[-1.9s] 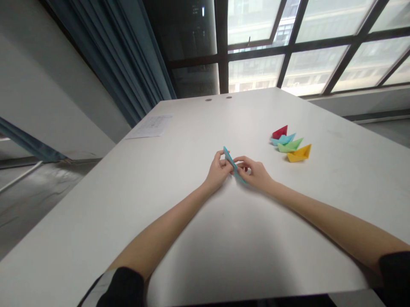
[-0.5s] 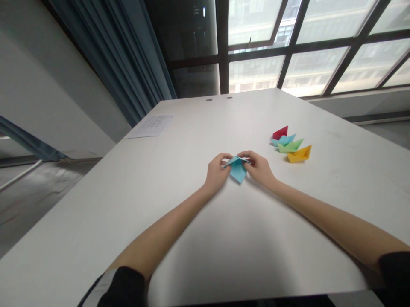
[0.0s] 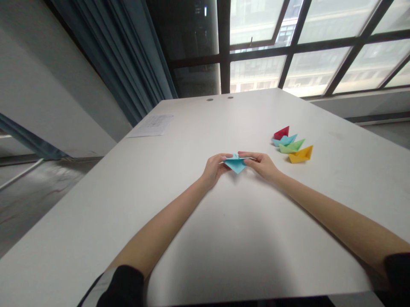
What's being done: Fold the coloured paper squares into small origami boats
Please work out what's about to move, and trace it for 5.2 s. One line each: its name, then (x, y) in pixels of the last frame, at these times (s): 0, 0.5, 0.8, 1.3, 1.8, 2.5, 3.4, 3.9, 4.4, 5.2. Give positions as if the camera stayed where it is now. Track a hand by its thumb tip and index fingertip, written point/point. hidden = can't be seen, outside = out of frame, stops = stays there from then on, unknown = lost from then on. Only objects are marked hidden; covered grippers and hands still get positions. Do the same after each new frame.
light blue origami paper boat: (236, 164) (236, 167) (236, 165) (237, 169) (237, 171) (238, 171) (238, 172) (237, 172) (237, 164) (238, 168)
left hand: (227, 158)/(231, 157) (235, 161)/(233, 158) (234, 158)/(232, 155) (231, 165)/(230, 162) (231, 171)/(234, 170) (232, 169)/(233, 170) (229, 171)/(236, 172) (225, 175)/(234, 169) (225, 162)/(227, 161) (230, 170)/(231, 167)
right hand: (244, 161)/(239, 157) (243, 163)/(241, 157) (242, 161)/(241, 154) (245, 164)/(240, 162) (244, 169)/(239, 167) (245, 167)/(242, 169) (245, 166)/(238, 168) (245, 166)/(238, 167) (250, 165)/(239, 163) (247, 166)/(245, 165)

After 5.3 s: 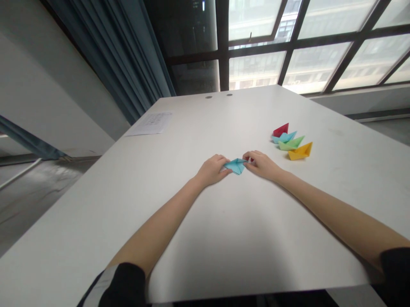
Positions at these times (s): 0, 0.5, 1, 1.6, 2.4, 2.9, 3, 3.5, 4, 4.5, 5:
light blue origami paper boat: (236, 165) (237, 168) (236, 168) (238, 168) (237, 167) (235, 158) (235, 159) (235, 159) (236, 162) (237, 158) (235, 157)
left hand: (231, 171)/(231, 164) (230, 170)/(231, 165) (231, 170)/(234, 170) (238, 171)/(234, 167) (234, 169)/(225, 165) (237, 162)/(234, 159) (237, 161)/(232, 160) (235, 163)/(230, 156) (233, 164)/(229, 155) (229, 160)/(235, 156) (235, 163)/(228, 151)
right hand: (246, 164)/(244, 162) (244, 170)/(242, 164) (243, 170)/(243, 168) (242, 167)/(239, 165) (243, 167)/(242, 165) (240, 164)/(242, 163) (238, 167)/(241, 164) (238, 164)/(239, 159) (241, 163)/(240, 159) (249, 158)/(241, 156) (241, 163)/(240, 154)

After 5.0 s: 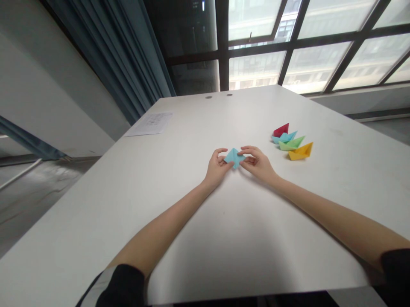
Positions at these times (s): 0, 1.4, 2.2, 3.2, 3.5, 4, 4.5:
light blue origami paper boat: (234, 158) (234, 169) (236, 159) (243, 163) (243, 164) (244, 165) (237, 153)
left hand: (235, 164)/(228, 152) (233, 159)/(234, 161) (234, 161)/(228, 155) (240, 167)/(237, 165) (241, 166)/(237, 164) (242, 167)/(241, 164) (234, 162)/(233, 157)
right hand: (241, 164)/(239, 155) (239, 165)/(239, 167) (241, 158)/(240, 159) (239, 160)/(240, 160) (240, 159)/(240, 158) (245, 153)/(244, 156) (240, 159)/(240, 152)

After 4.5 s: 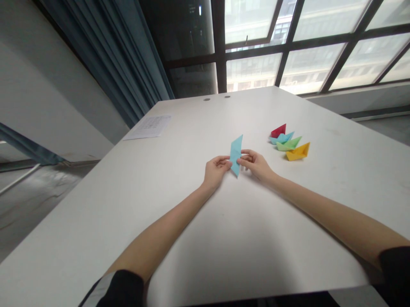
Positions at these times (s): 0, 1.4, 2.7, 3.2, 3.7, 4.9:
light blue origami paper boat: (236, 155) (240, 168) (300, 171) (308, 166) (310, 165) (316, 165)
left hand: (233, 164)/(231, 159) (235, 169)/(235, 162) (243, 179)/(237, 164) (243, 179)/(236, 163) (243, 179)/(235, 163) (228, 184)/(226, 165)
right hand: (238, 160)/(239, 154) (243, 169)/(242, 167) (299, 171)/(298, 169) (307, 166)/(305, 163) (313, 163)/(307, 156) (247, 182)/(239, 163)

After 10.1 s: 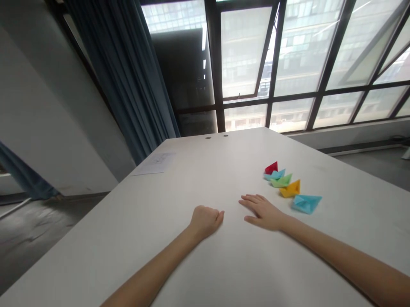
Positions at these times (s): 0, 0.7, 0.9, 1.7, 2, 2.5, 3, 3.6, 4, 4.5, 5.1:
light blue origami paper boat: (306, 204) (306, 204) (306, 204) (306, 204) (306, 204) (306, 204) (301, 204) (246, 195) (231, 213) (230, 206) (222, 202)
left hand: (223, 212)/(215, 221) (224, 224)/(220, 200) (224, 224)/(219, 200) unknown

